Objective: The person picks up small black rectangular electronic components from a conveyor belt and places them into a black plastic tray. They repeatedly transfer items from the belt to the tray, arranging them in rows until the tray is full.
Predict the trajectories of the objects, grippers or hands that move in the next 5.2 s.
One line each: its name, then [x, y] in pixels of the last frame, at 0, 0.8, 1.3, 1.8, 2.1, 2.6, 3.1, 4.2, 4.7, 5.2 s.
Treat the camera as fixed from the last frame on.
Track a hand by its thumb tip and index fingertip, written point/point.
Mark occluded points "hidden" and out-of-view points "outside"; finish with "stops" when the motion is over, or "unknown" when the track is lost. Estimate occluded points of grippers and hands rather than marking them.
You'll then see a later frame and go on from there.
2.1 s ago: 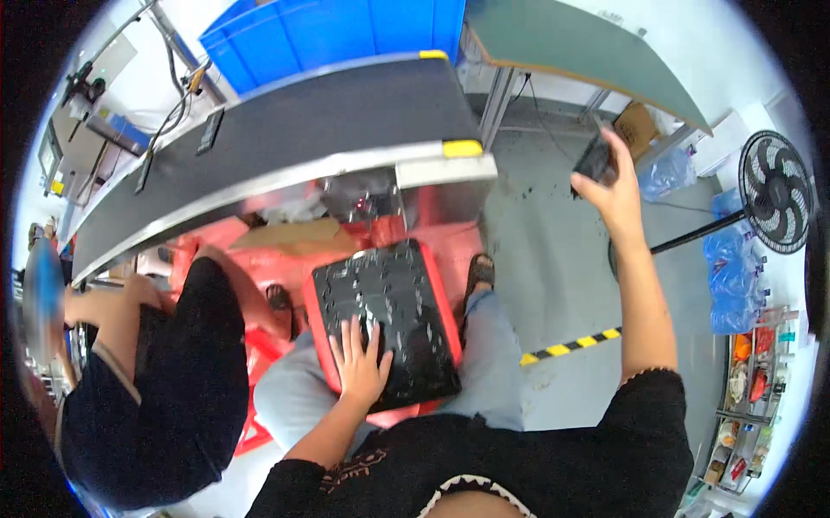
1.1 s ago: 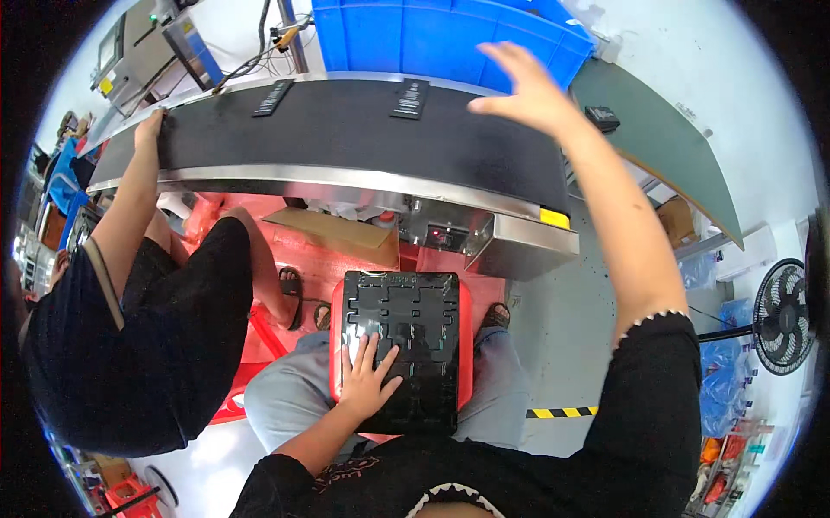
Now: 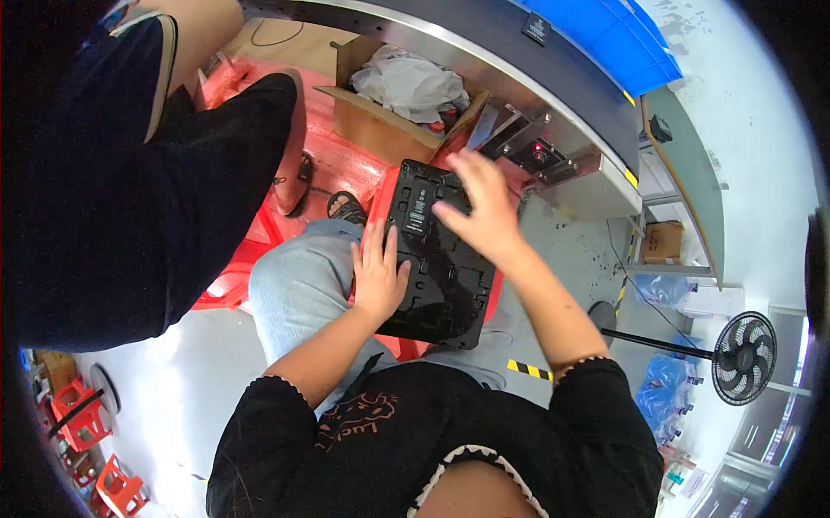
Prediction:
black phone battery: [536, 27] [601, 61] [451, 218] [451, 209] stops
black phone battery: hidden hidden hidden [505, 3] [505, 3] [571, 50] [490, 226] [475, 219] stops
black phone battery: hidden hidden hidden hidden outside outside outside outside [626, 104] [563, 253]
black phone battery: hidden hidden hidden hidden hidden outside outside outside outside [360, 75]
left hand: [403, 261]/[392, 225] [417, 252]/[425, 226] [419, 245]/[422, 222] [427, 256]/[427, 236] [442, 255]/[450, 231] [442, 247]/[449, 222] [449, 237]/[454, 218] unknown
right hand: [440, 210]/[454, 157] [599, 84]/[615, 40] [454, 244]/[454, 199] [445, 267]/[454, 235] [549, 108]/[548, 73] [569, 69]/[575, 37] [486, 257]/[490, 201] [608, 94]/[611, 68] [619, 129]/[625, 99] [577, 241]/[575, 226]

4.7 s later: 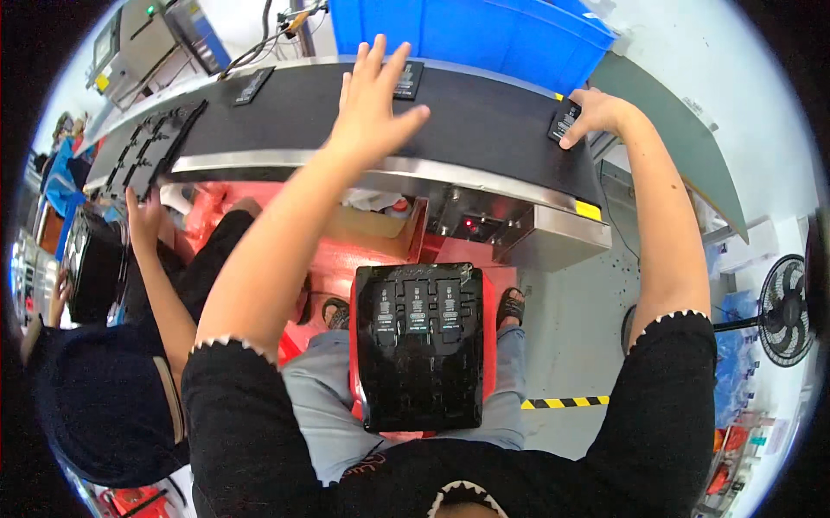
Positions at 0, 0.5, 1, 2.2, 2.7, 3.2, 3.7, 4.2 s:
black phone battery: [564, 120] [528, 334] [419, 383] hidden hidden [427, 402] stops
black phone battery: [407, 80] [406, 212] [407, 357] hidden hidden [392, 395] stops
black phone battery: [253, 85] hidden hidden [520, 101] [491, 365] [463, 401] [454, 405] [454, 405]
black plastic tray: [149, 149] [149, 149] [149, 149] [149, 149] [243, 203] [340, 255] [412, 291] [372, 331]
left hand: [423, 109]/[407, 46] [472, 108]/[452, 54] [414, 379]/[408, 304] [429, 418]/[441, 385] [455, 378]/[443, 338] [422, 159]/[426, 161] [272, 317]/[299, 298] [245, 366]/[266, 354]
right hand: [575, 148]/[573, 105] [542, 316]/[540, 296] [431, 364]/[432, 344] [541, 114]/[533, 69] [556, 298]/[560, 274] [455, 374]/[456, 358] [457, 364]/[457, 356] [464, 406]/[465, 359]

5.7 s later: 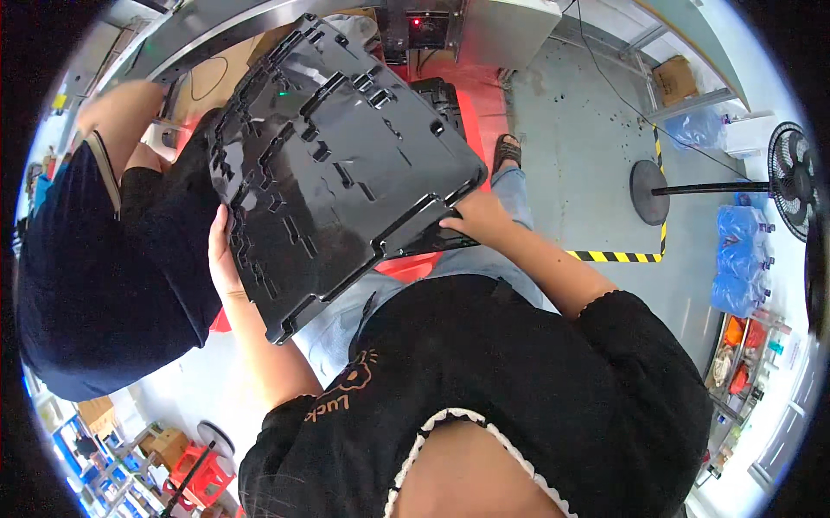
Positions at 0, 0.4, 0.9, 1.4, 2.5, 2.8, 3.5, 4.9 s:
black plastic tray: [337, 175] [460, 169] [517, 203] [450, 172] [413, 172] [419, 171] [407, 173] [407, 173]
black phone battery: hidden hidden hidden hidden outside outside outside [397, 133]
black phone battery: hidden hidden hidden hidden [198, 3] [198, 3] [198, 3] [360, 0]
left hand: [218, 214]/[238, 196] [342, 184]/[355, 183] [388, 221]/[369, 193] [386, 204]/[377, 184] [367, 215]/[354, 207] [374, 216]/[361, 204] [367, 239]/[356, 235] [395, 20]/outside
right hand: [444, 222]/[446, 190] [520, 134]/[506, 123] [570, 188]/[557, 192] [505, 144]/[488, 153] [453, 167]/[483, 161] [459, 171]/[488, 178] outside [402, 157]/[384, 103]

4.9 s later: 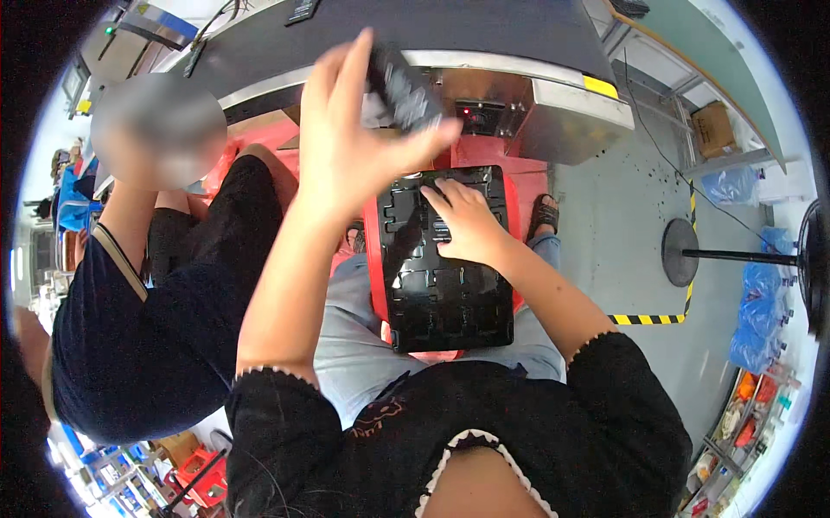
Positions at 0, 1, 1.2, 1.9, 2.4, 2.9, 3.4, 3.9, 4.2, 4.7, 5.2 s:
black phone battery: [402, 88] [408, 218] stops
black phone battery: [302, 10] [302, 10] [302, 10] outside [479, 213] stops
black phone battery: [193, 57] [193, 57] [193, 57] outside [453, 28] [416, 284] [418, 300] stops
black phone battery: hidden [159, 103] [159, 103] [159, 103] [159, 103] [159, 103] [159, 103] [159, 103] outside [598, 98] [485, 296]
black phone battery: hidden hidden hidden hidden hidden hidden hidden [275, 23] [275, 23] [354, 70] [483, 183]
left hand: [443, 130]/[378, 35] [446, 251]/[440, 214] [448, 252]/[438, 215] [360, 8]/outside [452, 44]/outside [423, 311]/[428, 267] [408, 301]/[384, 274] [391, 295]/[369, 265] [338, 79]/[344, 28] unknown
right hand: [442, 244]/[426, 188] [445, 254]/[437, 212] [493, 131]/[470, 59] outside [473, 204]/[466, 187] [487, 253]/[486, 229] [505, 264]/[519, 245] [520, 160]/[508, 143] outside [623, 53]/[603, 4] [485, 282]/[475, 264]

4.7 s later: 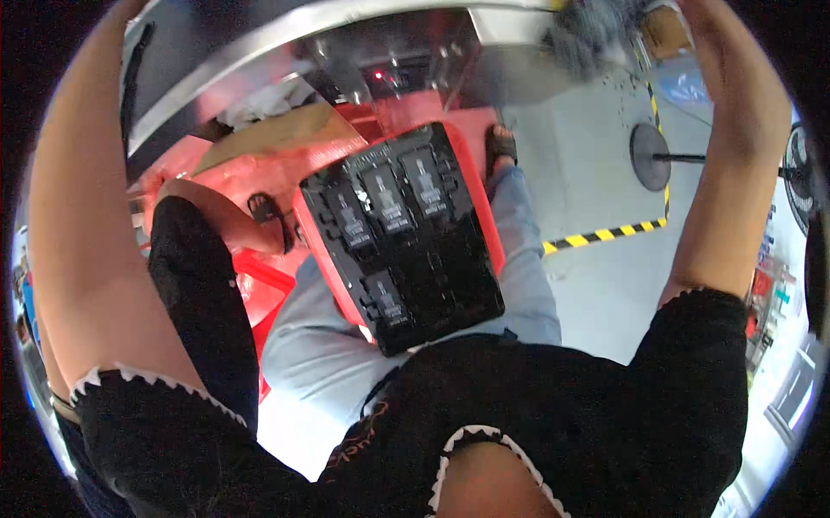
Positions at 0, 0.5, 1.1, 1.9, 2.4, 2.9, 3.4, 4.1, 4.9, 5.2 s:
black phone battery: [590, 32] [458, 272] [463, 275] [454, 332] [454, 332] hidden hidden hidden hidden hidden
black phone battery: [164, 115] [428, 248] [417, 302] [419, 302] [419, 302] hidden hidden hidden hidden hidden
black plastic tray: [58, 374] [58, 374] [58, 374] [210, 362] [439, 314] [404, 268] [404, 253] [406, 244] stops
black phone battery: hidden hidden hidden hidden hidden hidden outside outside [386, 214] [385, 209]
black phone battery: hidden hidden hidden hidden hidden hidden [124, 58] outside [293, 165] [342, 232]

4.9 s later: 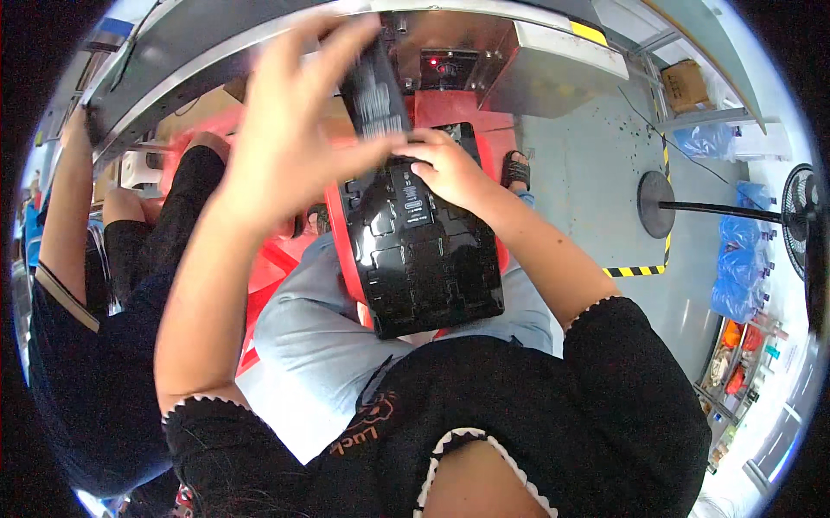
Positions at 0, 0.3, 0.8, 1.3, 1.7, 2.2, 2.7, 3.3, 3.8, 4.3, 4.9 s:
black phone battery: [372, 91] [370, 198] stops
black phone battery: hidden hidden hidden outside [464, 34] [453, 171] stops
black phone battery: hidden hidden hidden outside hidden hidden hidden outside [503, 216] [425, 281] [434, 280]
black phone battery: hidden hidden hidden [118, 64] [118, 64] [118, 64] [118, 64] [118, 64] hidden hidden [396, 282]
left hand: [376, 129]/[384, 17] [378, 223]/[374, 161] [388, 217]/[381, 159] [411, 222]/[395, 175] [417, 208]/[416, 175] [409, 225]/[385, 190] [464, 208]/[454, 162] [437, 91]/[443, 63] outside unknown
right hand: [413, 166]/[397, 150] [421, 235]/[403, 206] [408, 186]/[382, 165] outside outside [464, 209]/[450, 173] [472, 171]/[464, 154] outside [513, 255]/[486, 143] [432, 298]/[408, 258] [544, 12]/outside

